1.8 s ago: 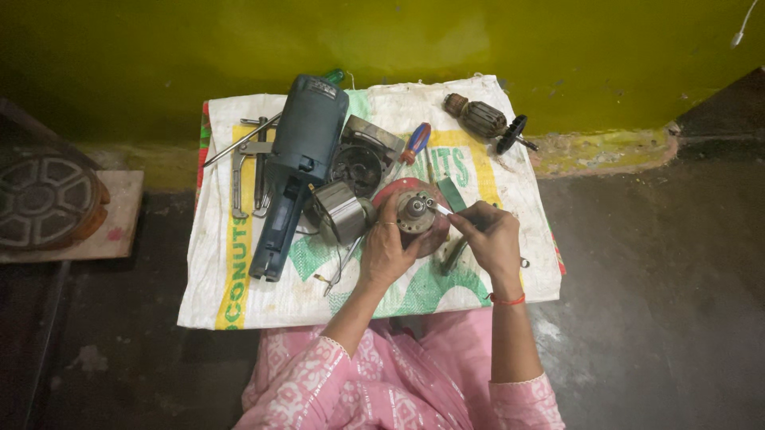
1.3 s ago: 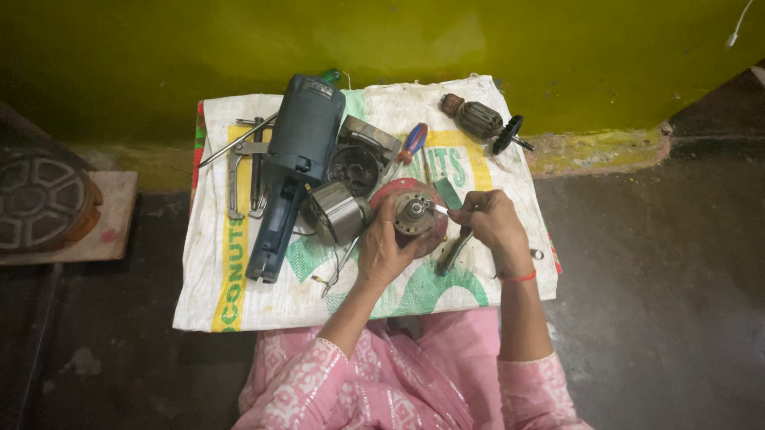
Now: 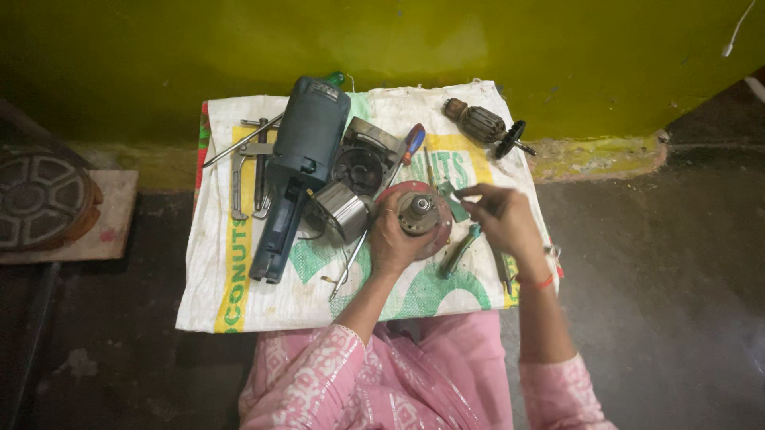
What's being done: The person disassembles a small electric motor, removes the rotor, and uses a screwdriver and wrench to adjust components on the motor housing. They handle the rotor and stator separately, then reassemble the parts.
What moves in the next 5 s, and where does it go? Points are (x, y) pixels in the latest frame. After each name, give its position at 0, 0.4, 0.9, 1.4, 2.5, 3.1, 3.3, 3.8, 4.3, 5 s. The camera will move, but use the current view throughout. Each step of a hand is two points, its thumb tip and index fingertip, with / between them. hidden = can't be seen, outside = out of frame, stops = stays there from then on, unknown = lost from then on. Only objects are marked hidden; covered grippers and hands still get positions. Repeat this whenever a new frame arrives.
silver ring wrench: (502, 223) (481, 253) (470, 254) (489, 238) (475, 254) (479, 245) (479, 246) (487, 173) (504, 208) (471, 233)
right hand: (468, 208)/(462, 196) (453, 221)/(452, 209) (449, 225)/(446, 215) (462, 223)/(449, 211) (447, 216)/(447, 211) (446, 217)/(448, 210) (446, 217)/(447, 210) (459, 194)/(448, 190) (468, 192)/(465, 185) (442, 207)/(441, 199)

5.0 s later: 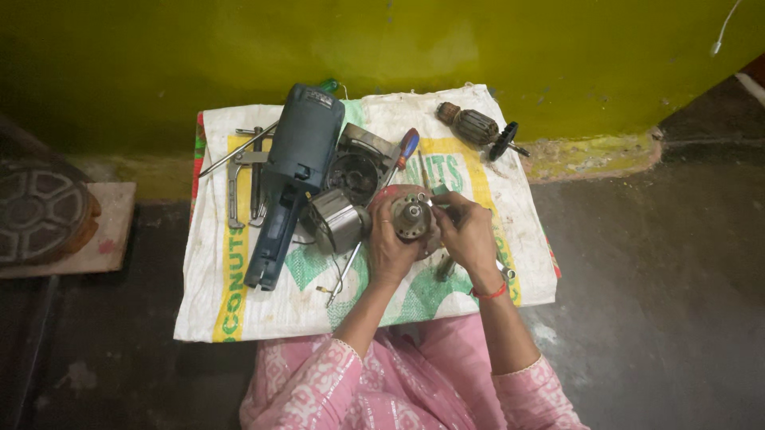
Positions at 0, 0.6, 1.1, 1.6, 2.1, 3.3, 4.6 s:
silver ring wrench: (466, 234) (469, 242) (473, 174) (497, 240) (459, 265) (478, 252) (468, 200)
right hand: (437, 209)/(436, 201) (433, 213)/(432, 204) (439, 196)/(430, 190) (458, 228)/(453, 218) (425, 241)/(420, 232) (439, 238)/(445, 237) (437, 223)/(426, 214)

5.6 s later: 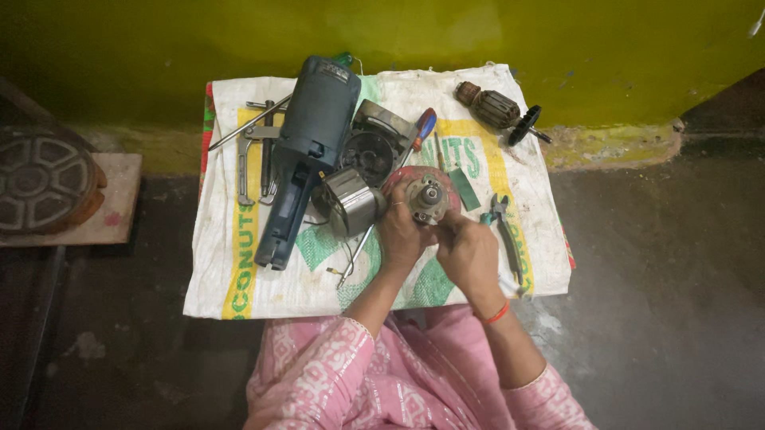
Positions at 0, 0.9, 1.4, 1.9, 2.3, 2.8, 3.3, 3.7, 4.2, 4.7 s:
silver ring wrench: (475, 257) (499, 199) (461, 181) (462, 184) (462, 184) (465, 183) (466, 187) (477, 172) (489, 199) (477, 144)
left hand: (443, 222)/(408, 180) (449, 216)/(411, 179) (449, 219)/(415, 178) (445, 219)/(412, 178) (442, 218)/(413, 179) (450, 221)/(418, 178) (447, 219)/(419, 159) (451, 219)/(416, 172) stops
right hand: (438, 229)/(441, 229) (478, 178)/(480, 178) (446, 190)/(444, 181) (449, 195)/(442, 182) (445, 198)/(439, 182) (468, 186)/(477, 180) (461, 193)/(472, 198) (481, 183)/(484, 186) (493, 200)/(502, 194) (470, 151)/(470, 161)

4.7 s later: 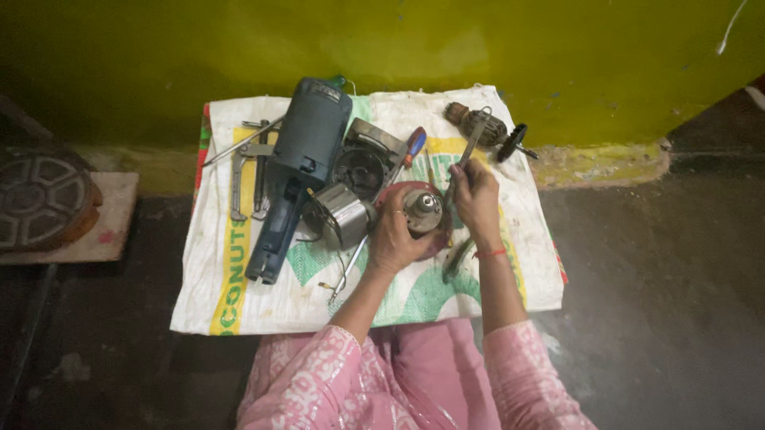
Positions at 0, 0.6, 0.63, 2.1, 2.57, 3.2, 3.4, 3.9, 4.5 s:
silver ring wrench: (465, 159) (479, 167) (479, 166) (488, 171) (491, 184) (411, 153) (444, 135) (486, 174) (488, 171)
right hand: (458, 166)/(459, 176) (467, 165)/(460, 177) (467, 165)/(461, 177) (468, 176)/(471, 179) (472, 185)/(473, 190) (419, 179)/(415, 171) (439, 163)/(437, 161) (472, 177)/(471, 182) (472, 173)/(473, 180)

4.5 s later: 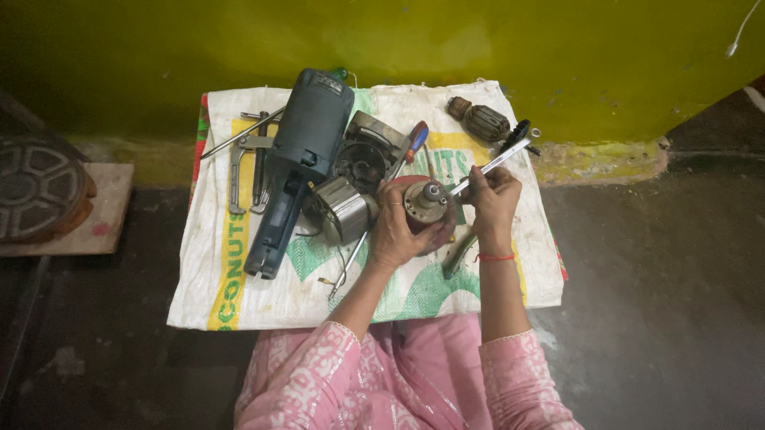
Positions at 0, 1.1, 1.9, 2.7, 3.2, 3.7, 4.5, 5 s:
silver ring wrench: (490, 166) (495, 158) (484, 165) (507, 161) (483, 216) (478, 222) (473, 191) (476, 229)
right hand: (474, 168)/(475, 175) (478, 164)/(478, 167) (465, 170)/(466, 173) (477, 178)/(481, 171) (459, 205)/(467, 208) (454, 208)/(465, 216) (450, 198)/(459, 194) (461, 217)/(464, 218)

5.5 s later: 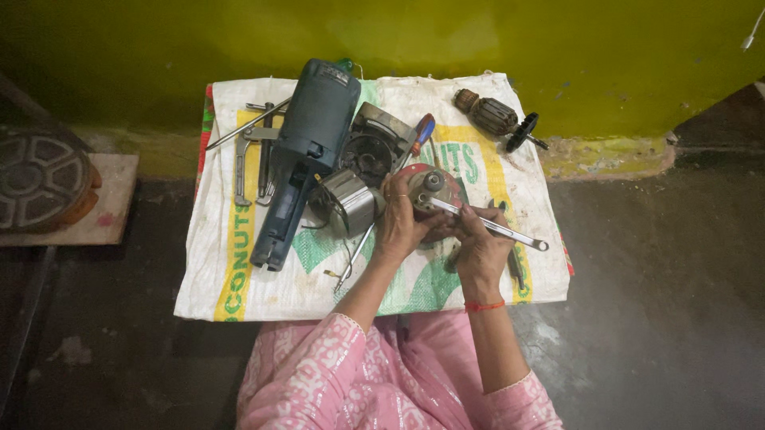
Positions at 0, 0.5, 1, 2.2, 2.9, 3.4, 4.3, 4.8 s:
silver ring wrench: (484, 222) (483, 222) (480, 230) (483, 182) (486, 225) (487, 214) (487, 221) (484, 226)
right hand: (469, 212)/(473, 213) (467, 212)/(472, 215) (466, 217)/(469, 220) (471, 182)/(472, 183) (472, 215)/(473, 215) (471, 207)/(474, 209) (473, 211)/(475, 211) (468, 216)/(470, 216)

